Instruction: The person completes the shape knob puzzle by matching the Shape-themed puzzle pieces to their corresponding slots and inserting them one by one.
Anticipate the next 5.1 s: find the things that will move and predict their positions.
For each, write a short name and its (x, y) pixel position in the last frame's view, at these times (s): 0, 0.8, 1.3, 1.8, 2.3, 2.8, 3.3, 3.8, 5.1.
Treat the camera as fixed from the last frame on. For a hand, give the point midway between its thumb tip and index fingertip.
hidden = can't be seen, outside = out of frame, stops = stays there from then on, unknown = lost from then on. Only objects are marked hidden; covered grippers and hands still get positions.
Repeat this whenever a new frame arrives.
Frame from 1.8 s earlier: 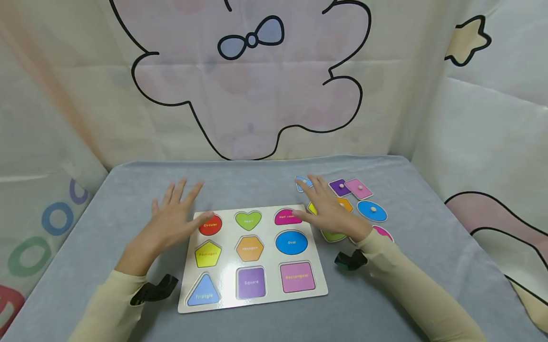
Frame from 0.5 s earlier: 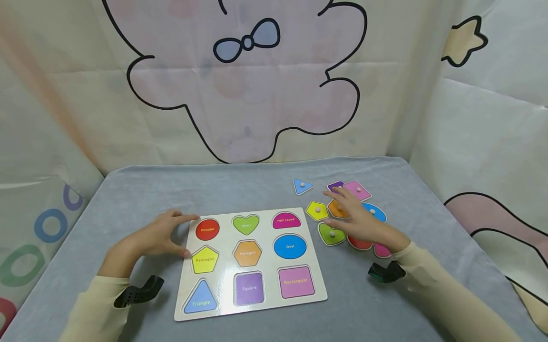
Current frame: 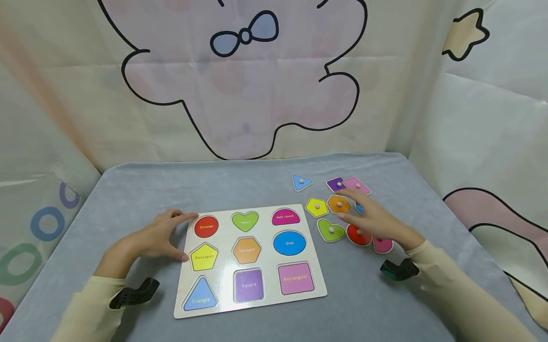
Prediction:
red circle puzzle piece: (359, 235) (359, 235) (360, 235) (359, 235) (356, 226) (345, 218) (330, 209) (317, 206) (286, 203)
right hand: (341, 205) (356, 226) (362, 234) (364, 236) (361, 230) (349, 220) (333, 211) (321, 208) (288, 205)

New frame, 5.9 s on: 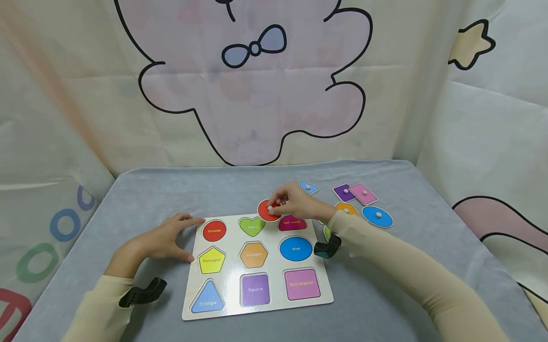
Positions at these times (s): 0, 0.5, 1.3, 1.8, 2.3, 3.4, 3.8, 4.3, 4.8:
red circle puzzle piece: (270, 210) (256, 215) (234, 222) (223, 227) (216, 229) stops
right hand: (272, 211) (258, 217) (236, 224) (224, 227) (217, 230) (216, 227) (224, 226) (226, 228) (234, 226)

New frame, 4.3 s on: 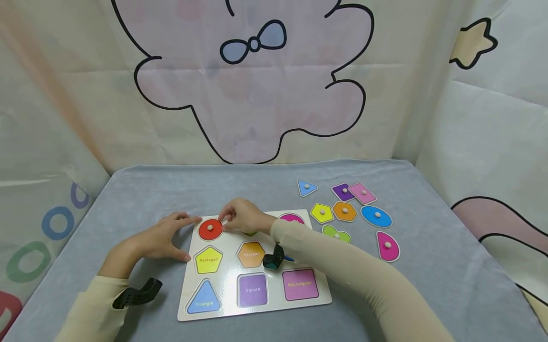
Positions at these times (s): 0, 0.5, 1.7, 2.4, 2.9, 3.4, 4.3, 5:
right hand: (223, 227) (231, 225) (273, 216) (309, 218) (326, 225) (337, 234) (339, 237) (335, 228)

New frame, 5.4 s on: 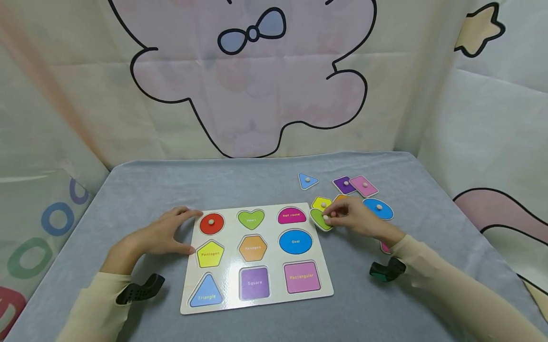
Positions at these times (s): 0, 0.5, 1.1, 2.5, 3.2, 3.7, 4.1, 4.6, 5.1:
green heart puzzle piece: (324, 219) (313, 218) (298, 215) (265, 216) (252, 214) (249, 220) stops
right hand: (328, 220) (317, 219) (303, 216) (268, 216) (256, 214) (253, 220) stops

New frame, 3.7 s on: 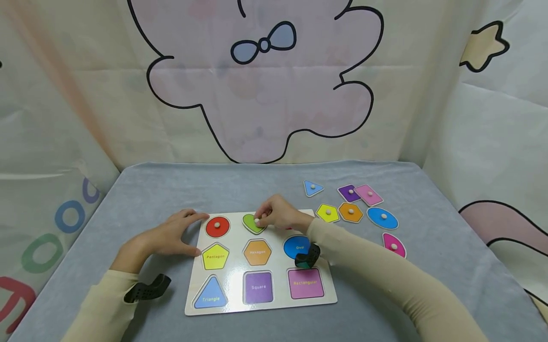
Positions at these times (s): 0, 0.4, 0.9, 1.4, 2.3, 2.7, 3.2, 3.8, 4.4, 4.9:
right hand: (258, 224) (258, 225) (257, 225) (257, 224) (266, 217) (274, 215) (300, 226) (335, 234) (376, 236) (393, 239)

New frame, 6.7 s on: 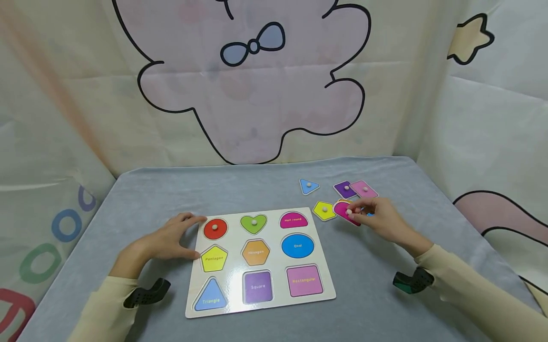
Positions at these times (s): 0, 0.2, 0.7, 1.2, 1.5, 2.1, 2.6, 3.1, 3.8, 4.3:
magenta half-round puzzle piece: (348, 213) (338, 211) (312, 210) (296, 218) stops
right hand: (353, 215) (344, 212) (315, 213) (300, 219) (298, 219) (296, 222) (296, 219) (320, 204) (328, 210) (326, 206)

